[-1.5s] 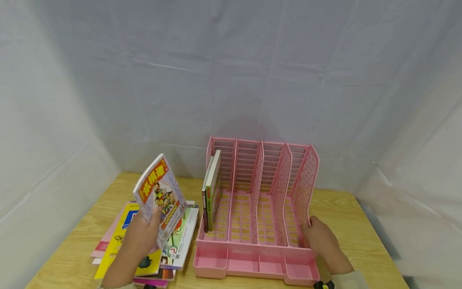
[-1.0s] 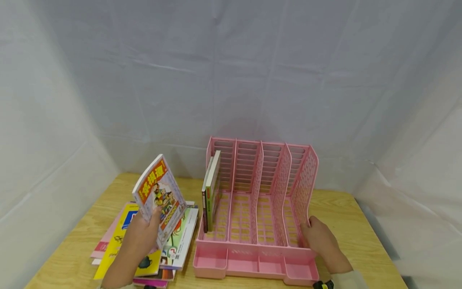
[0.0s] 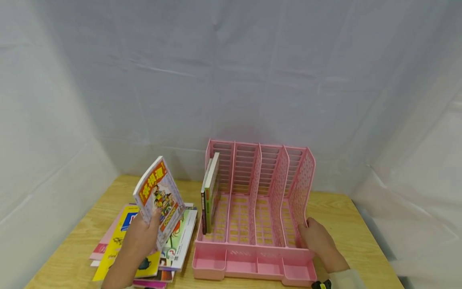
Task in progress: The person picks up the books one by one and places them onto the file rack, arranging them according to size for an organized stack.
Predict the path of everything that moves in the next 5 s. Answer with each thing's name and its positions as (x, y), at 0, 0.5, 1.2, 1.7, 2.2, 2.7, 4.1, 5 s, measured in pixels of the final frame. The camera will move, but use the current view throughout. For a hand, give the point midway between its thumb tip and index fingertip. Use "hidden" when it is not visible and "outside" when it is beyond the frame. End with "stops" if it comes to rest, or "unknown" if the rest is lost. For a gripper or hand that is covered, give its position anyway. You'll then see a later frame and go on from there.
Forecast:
lilac comic book with red and yellow title: (160, 201) (159, 201) (159, 200) (164, 202) (193, 193) (222, 184) (220, 191) (213, 188)

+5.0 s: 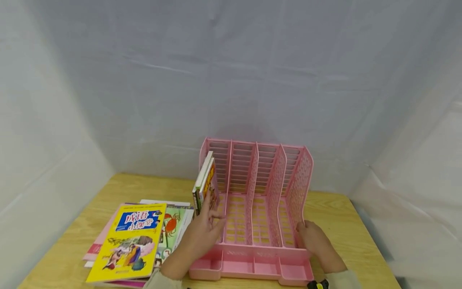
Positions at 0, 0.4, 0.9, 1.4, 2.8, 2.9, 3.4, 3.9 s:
yellow book with blue title panel: (130, 242) (130, 242) (130, 242) (133, 241) (139, 195) (143, 193) (165, 203) (165, 200)
left hand: (213, 201) (213, 215) (150, 210) (117, 226) (133, 186) (138, 186) (153, 198) (153, 198)

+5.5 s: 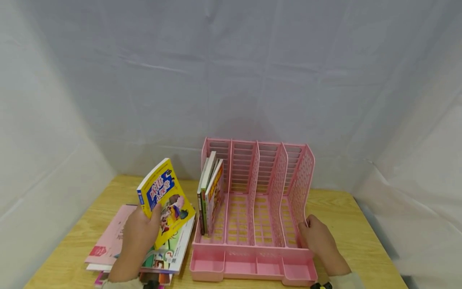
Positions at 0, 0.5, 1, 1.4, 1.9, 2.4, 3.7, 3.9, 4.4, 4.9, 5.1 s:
yellow book with blue title panel: (166, 202) (167, 202) (168, 202) (168, 202) (165, 202) (160, 203) (145, 192) (165, 197) (198, 205) (196, 197) (212, 197)
left hand: (154, 198) (155, 199) (155, 199) (155, 199) (153, 201) (151, 203) (148, 198) (165, 197) (196, 210) (193, 211) (207, 216)

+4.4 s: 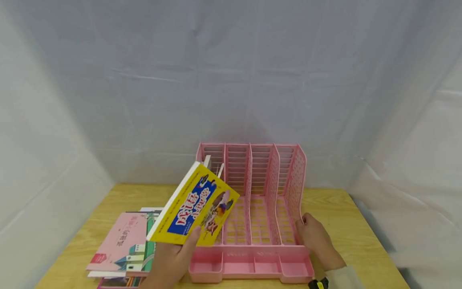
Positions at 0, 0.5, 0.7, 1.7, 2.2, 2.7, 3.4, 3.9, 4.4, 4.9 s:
yellow book with blue title panel: (195, 207) (193, 200) (209, 200) (217, 212) (216, 210) (216, 199) (223, 192) stops
left hand: (192, 211) (190, 213) (204, 217) (207, 226) (210, 203) (207, 191) (214, 202) (184, 215) unknown
right hand: (290, 220) (290, 220) (290, 220) (290, 219) (290, 214) (287, 209) stops

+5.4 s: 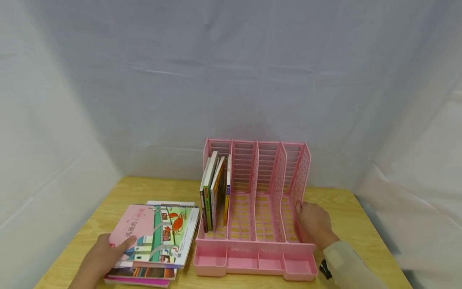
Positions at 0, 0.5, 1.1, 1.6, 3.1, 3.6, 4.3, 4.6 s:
pink picture book with houses and a crab: (149, 234) (150, 234) (149, 232) (144, 221) (159, 200) (153, 199) (161, 195) (156, 195)
left hand: (121, 236) (120, 236) (118, 234) (111, 216) (146, 192) (154, 213) (159, 219) (157, 220)

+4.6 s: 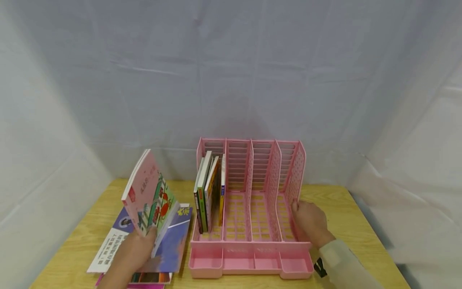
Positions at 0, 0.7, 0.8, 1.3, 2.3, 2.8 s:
pink picture book with houses and a crab: (148, 197) (149, 197) (150, 198) (148, 197) (150, 197) (119, 189)
left hand: (149, 224) (149, 222) (149, 222) (150, 224) (149, 223) (146, 197)
right hand: (288, 207) (288, 207) (288, 206) (290, 208) (294, 215) (292, 214)

